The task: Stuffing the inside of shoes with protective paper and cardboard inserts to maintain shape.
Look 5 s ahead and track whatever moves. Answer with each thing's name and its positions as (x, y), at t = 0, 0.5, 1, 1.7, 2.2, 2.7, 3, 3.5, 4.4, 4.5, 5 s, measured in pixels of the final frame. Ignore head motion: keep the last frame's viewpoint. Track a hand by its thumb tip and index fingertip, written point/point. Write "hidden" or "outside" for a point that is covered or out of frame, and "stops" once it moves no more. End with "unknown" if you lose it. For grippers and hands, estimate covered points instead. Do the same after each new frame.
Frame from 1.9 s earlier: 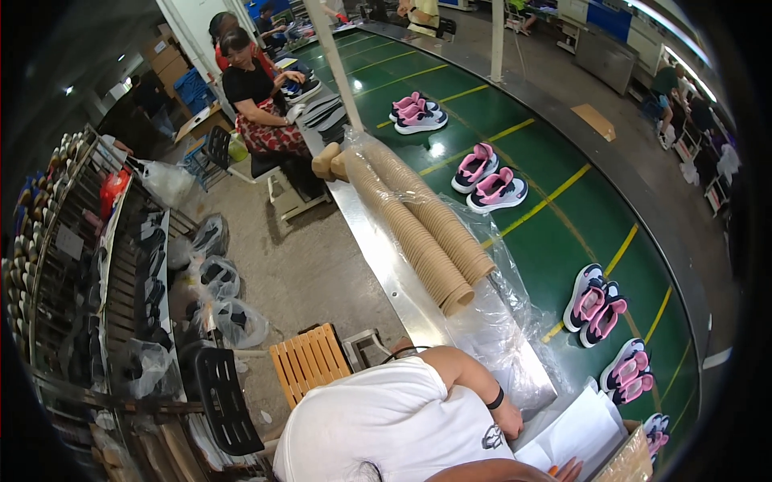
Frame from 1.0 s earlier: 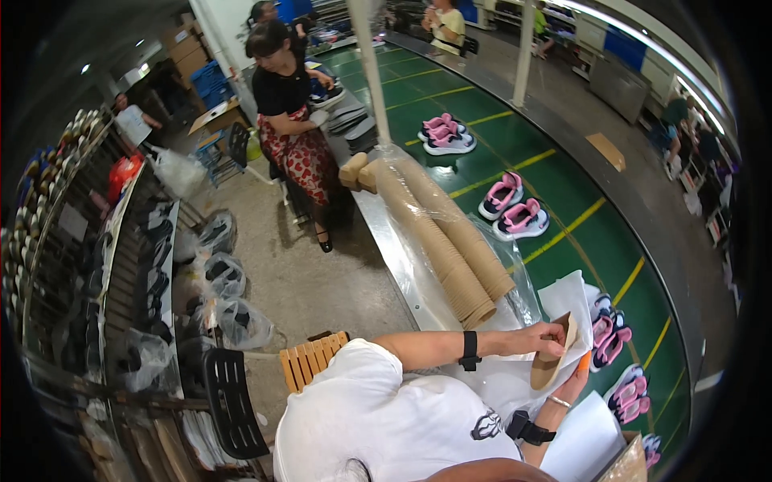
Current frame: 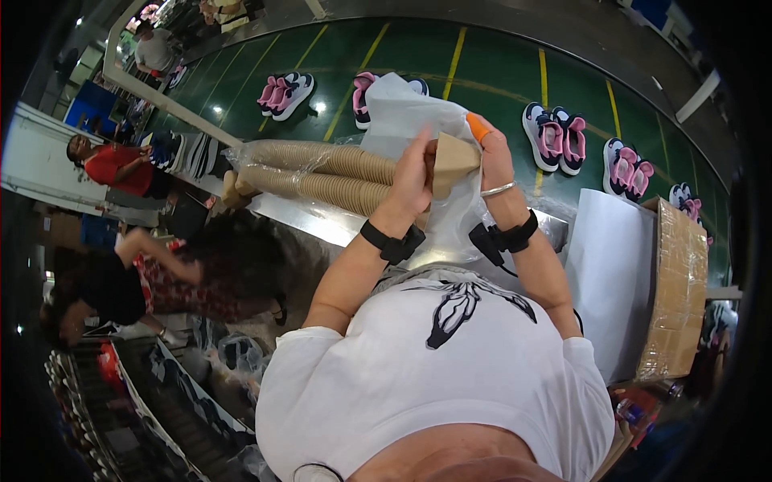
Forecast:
brown cardboard shoe insert: (454, 163) (442, 136) hidden hidden hidden hidden hidden hidden hidden hidden hidden
white tissue paper sheet: (410, 120) (469, 102) (409, 117) (465, 56) (516, 92) (532, 121) (508, 103) (504, 97) (524, 123) (526, 125) (541, 128)
navy, white and pink sneaker: (542, 136) (542, 136) (542, 136) (542, 136) (542, 136) (542, 136) (540, 124) (484, 127) stops
navy, white and pink sneaker: (571, 141) (571, 141) (571, 141) (571, 141) (571, 141) (571, 141) (570, 146) (518, 102) (524, 123) (526, 120) (542, 123)
left hand: (433, 133)/(456, 144) (445, 139)/(450, 136) (450, 126)/(454, 114) (502, 146)/(520, 144) (529, 136)/(529, 117) (533, 139)/(532, 131) (507, 127)/(508, 120) (500, 104)/(498, 106) (518, 128)/(518, 122) (514, 127)/(516, 117) (407, 193)/(417, 174)
right hand: (474, 128)/(458, 112) (511, 115)/(497, 99) (454, 115)/(456, 87) (492, 92)/(548, 63) (516, 123)/(533, 106) (568, 132)/(580, 127) (550, 154)/(563, 156) (501, 138)/(518, 121) (519, 144)/(533, 134) (519, 141)/(533, 133) (409, 194)/(408, 197)

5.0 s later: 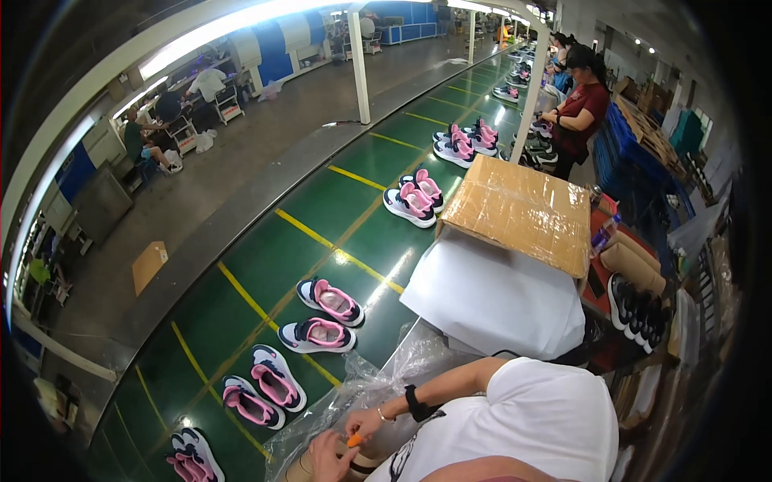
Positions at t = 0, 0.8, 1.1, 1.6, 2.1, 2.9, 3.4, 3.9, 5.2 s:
brown cardboard shoe insert: hidden (327, 436) (408, 429) (388, 402) hidden hidden hidden hidden hidden
white tissue paper sheet: hidden (496, 306) (487, 309) (467, 304) (427, 341) (429, 318) (439, 363) (356, 368) hidden
navy, white and pink sneaker: (252, 402) (252, 402) (252, 402) (252, 402) (252, 402) (252, 402) (252, 402) (252, 402) (270, 365)
left hand: (356, 449)/(338, 432) (338, 442)/(318, 417) (408, 434)/(403, 423) (394, 413)/(384, 400) (415, 353)/(396, 324) (385, 314)/(378, 290) (430, 371)/(400, 327) (360, 371)/(344, 353) (286, 357)/(275, 346)
right hand: (351, 441)/(352, 442) (352, 424)/(348, 424) (460, 298)/(454, 279) (451, 267)/(442, 266) (379, 336)/(371, 294) (438, 341)/(488, 271) (417, 336)/(428, 320) (380, 392)/(379, 355) (293, 356)/(279, 340)

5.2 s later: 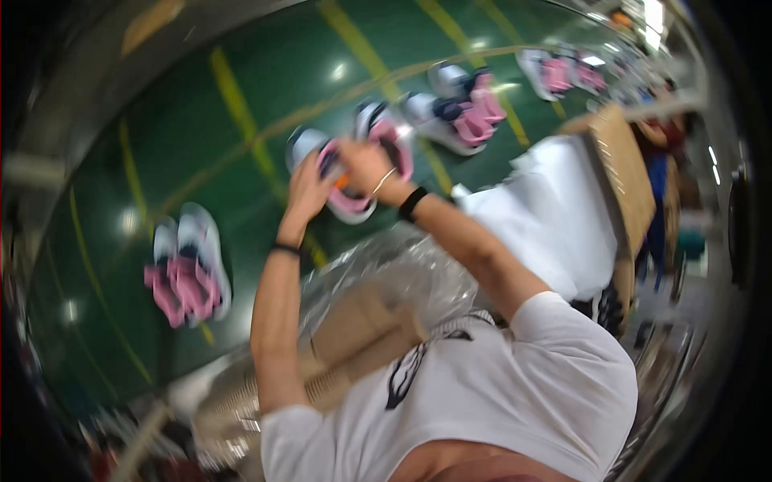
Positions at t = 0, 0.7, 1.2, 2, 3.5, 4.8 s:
navy, white and pink sneaker: (332, 176) (445, 217) stops
brown cardboard shoe insert: hidden hidden (421, 334) (472, 253) hidden hidden
white tissue paper sheet: hidden hidden (585, 229) (538, 193) (582, 214) (484, 161)
left hand: (338, 168)/(324, 150) (393, 340)/(386, 317) (411, 341)/(399, 314) (475, 276)/(468, 261) (506, 262)/(511, 237) (484, 156)/(470, 143)
right hand: (345, 170)/(339, 143) (387, 325)/(385, 322) (456, 331)/(454, 330) (555, 187)/(551, 179) (559, 203)/(593, 157) (491, 193)/(502, 152)

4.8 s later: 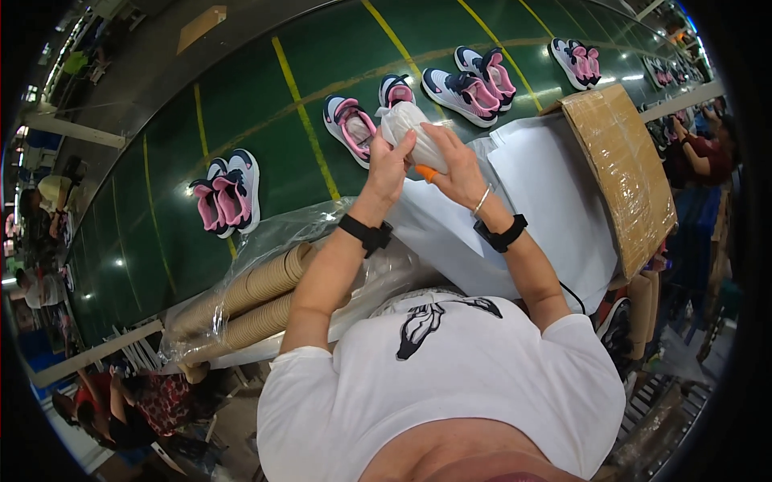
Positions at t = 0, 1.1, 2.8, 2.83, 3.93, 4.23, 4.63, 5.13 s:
navy, white and pink sneaker: (397, 94) (412, 106) (468, 103) stops
white tissue paper sheet: (413, 135) (425, 110) (478, 110) (478, 110) (478, 110) (478, 110) (478, 110) hidden
white tissue paper sheet: hidden hidden (552, 191) (554, 189) (453, 127) (421, 196) (345, 171) (319, 188)
navy, white and pink sneaker: (212, 201) (212, 201) (212, 201) (212, 201) (212, 201) (212, 201) (212, 201) (285, 169)
left hand: (413, 130)/(408, 120) (397, 115)/(394, 95) (468, 284)/(472, 261) (469, 282)/(472, 259) (418, 135)/(427, 109) (440, 174)/(439, 143) (334, 177)/(326, 170) (279, 169)/(255, 157)
right hand: (424, 168)/(429, 125) (422, 121)/(432, 95) (577, 194)/(574, 185) (579, 190)/(573, 183) (463, 177)/(542, 111) (423, 185)/(437, 176) (360, 201)/(353, 147) (328, 204)/(323, 170)

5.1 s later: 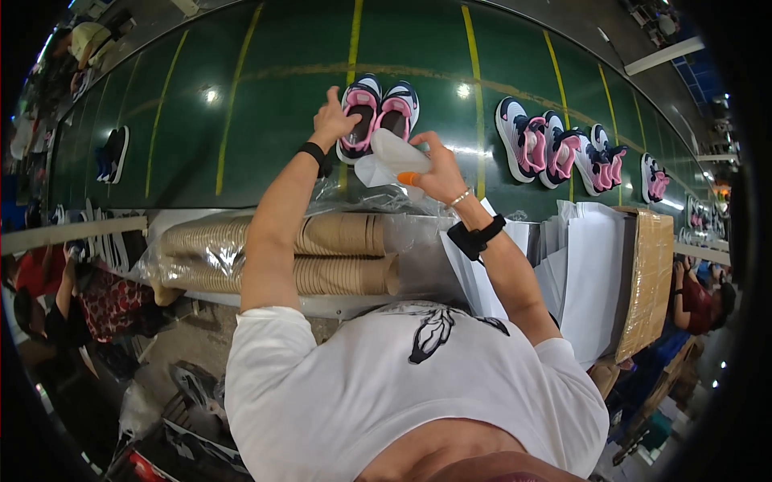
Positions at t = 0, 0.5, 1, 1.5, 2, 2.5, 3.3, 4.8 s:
white tissue paper sheet: (396, 157) (398, 151) (393, 129) (420, 126) stops
navy, white and pink sneaker: (357, 118) (385, 141) (391, 132) (405, 130) (438, 144) stops
white tissue paper sheet: hidden hidden hidden (494, 262) (507, 277) (551, 300) (576, 270) (595, 337)
white tissue paper sheet: hidden hidden hidden hidden (469, 277) (481, 280) (471, 270) (489, 267)
left hand: (355, 116)/(335, 91) (376, 131)/(375, 118) (373, 117)/(376, 104) (396, 124)/(392, 110) (460, 293)/(450, 276) (484, 276)/(477, 249) (427, 244)/(417, 222) (456, 252)/(444, 222)
right hand: (404, 178)/(415, 143) (400, 158)/(407, 131) (399, 125)/(404, 100) (451, 139)/(462, 114) (480, 301)/(487, 298) (563, 296)/(564, 282) (610, 283)/(617, 284) (441, 292)/(456, 268)

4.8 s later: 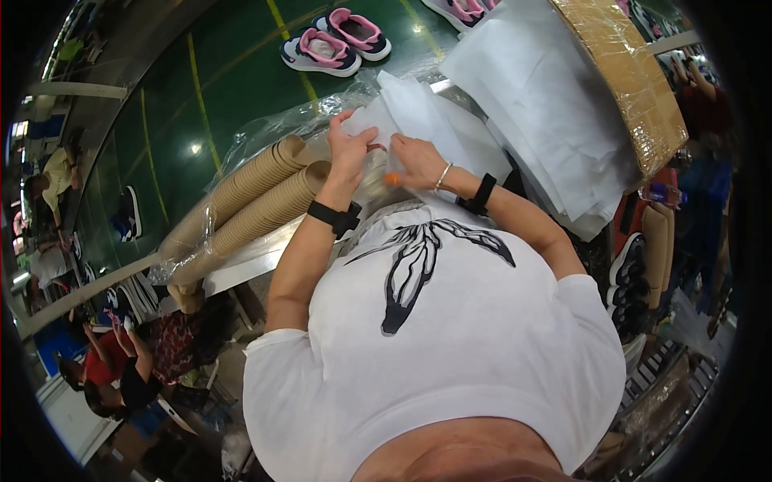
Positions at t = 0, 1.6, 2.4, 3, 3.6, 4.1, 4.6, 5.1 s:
white tissue paper sheet: (422, 130) (300, 133) (248, 57) (285, 39) (388, 67) (389, 78) (342, 55) (370, 64)
white tissue paper sheet: hidden hidden (299, 159) (191, 178) stops
left hand: (372, 130)/(352, 113) (285, 106)/(258, 99) (428, 109)/(424, 76) (264, 56)/(261, 34) (361, 70)/(362, 52) (397, 91)/(349, 48) (354, 70)/(327, 48) (376, 73)/(357, 52)
right hand: (387, 176)/(390, 147) (277, 86)/(250, 85) (257, 17)/outside (336, 12)/outside (360, 37)/(361, 28) (352, 40)/(351, 33) (362, 71)/(348, 33) (383, 79)/(363, 49)

